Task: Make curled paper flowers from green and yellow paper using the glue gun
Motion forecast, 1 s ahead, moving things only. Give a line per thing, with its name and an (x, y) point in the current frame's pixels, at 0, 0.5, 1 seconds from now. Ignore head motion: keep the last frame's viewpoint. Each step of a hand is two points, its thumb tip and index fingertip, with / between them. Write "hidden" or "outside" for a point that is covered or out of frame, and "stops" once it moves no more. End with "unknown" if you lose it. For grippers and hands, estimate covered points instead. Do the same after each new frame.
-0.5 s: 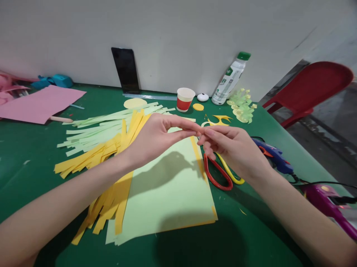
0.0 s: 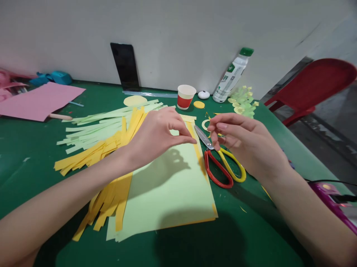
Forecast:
left hand: (197, 142)/(187, 144) (186, 150)/(175, 157) (187, 139)/(168, 136)
right hand: (216, 125)/(211, 123) (182, 153)/(178, 163) (182, 162)/(186, 164)

